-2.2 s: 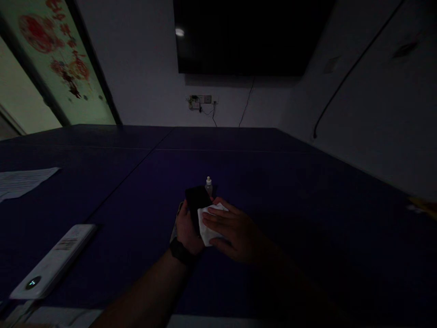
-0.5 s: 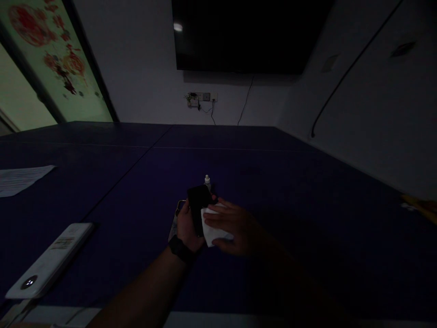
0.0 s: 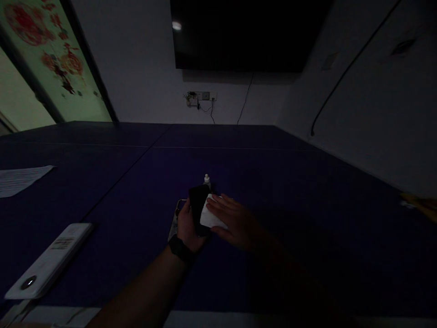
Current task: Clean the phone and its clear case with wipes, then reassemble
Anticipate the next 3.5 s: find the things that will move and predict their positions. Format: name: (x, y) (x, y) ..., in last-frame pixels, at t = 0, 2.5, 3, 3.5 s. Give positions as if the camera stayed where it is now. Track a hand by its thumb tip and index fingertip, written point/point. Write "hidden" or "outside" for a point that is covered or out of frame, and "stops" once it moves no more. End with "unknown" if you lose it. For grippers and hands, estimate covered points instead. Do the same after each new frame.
blue-gray smartphone: hidden hidden (214, 234) (214, 223)
white wipe: (212, 212) (214, 209) (212, 214) (210, 231)
right hand: (211, 233)/(202, 211) (215, 224)/(206, 218) (216, 223)/(205, 219) (215, 238)/(203, 237)

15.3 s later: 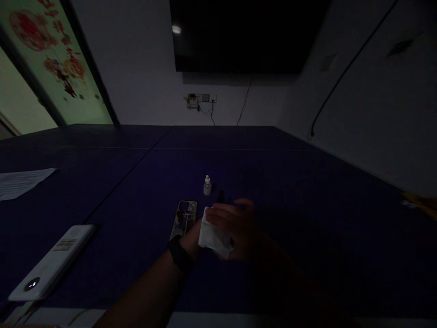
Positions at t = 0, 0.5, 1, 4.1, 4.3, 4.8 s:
blue-gray smartphone: (218, 211) (228, 213) (226, 219) (210, 223) (212, 217) (210, 213)
white wipe: (214, 234) (242, 198) (239, 198) (219, 210) (212, 238) (211, 240)
left hand: (217, 208)/(220, 205) (233, 230)/(227, 209) (228, 237)/(226, 205) (215, 204)/(218, 219) (216, 206)/(216, 222) (216, 202)/(210, 223)
right hand: (211, 249)/(203, 217) (226, 216)/(232, 198) (238, 210)/(226, 192) (222, 224)/(208, 203) (217, 246)/(198, 228) (214, 250)/(199, 231)

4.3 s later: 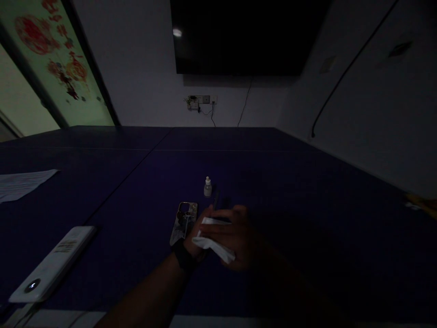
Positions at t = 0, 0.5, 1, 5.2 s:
white wipe: (212, 240) (211, 242) (215, 229) (219, 207)
left hand: (217, 208)/(216, 224) (216, 204)/(210, 225) (215, 207)/(215, 225) (214, 203)/(219, 201)
right hand: (217, 248)/(198, 229) (214, 252)/(199, 233) (214, 242)/(202, 221) (225, 219)/(212, 200)

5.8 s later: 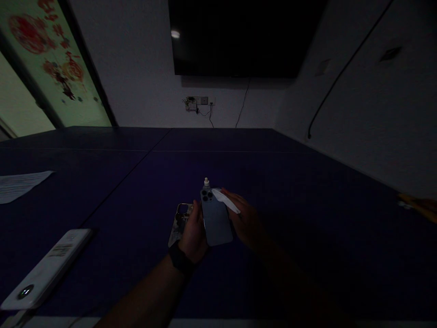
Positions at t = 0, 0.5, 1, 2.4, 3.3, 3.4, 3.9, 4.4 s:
blue-gray smartphone: (216, 218) (216, 224) (217, 227) (207, 217) (199, 213) (198, 212) (198, 213) hidden
white wipe: (225, 200) (216, 201) (209, 206) (214, 216) (210, 218) (206, 224) (214, 221) (206, 213)
left hand: (200, 197)/(221, 198) (203, 200)/(219, 197) (205, 204)/(216, 200) (188, 202)/(206, 199) (183, 200)/(199, 196) stops
right hand: (227, 207)/(218, 192) (227, 216)/(212, 195) (220, 219)/(203, 202) (222, 227)/(204, 215) (216, 241)/(199, 217) (213, 248)/(198, 220) (222, 235)/(202, 220) (217, 226)/(201, 207)

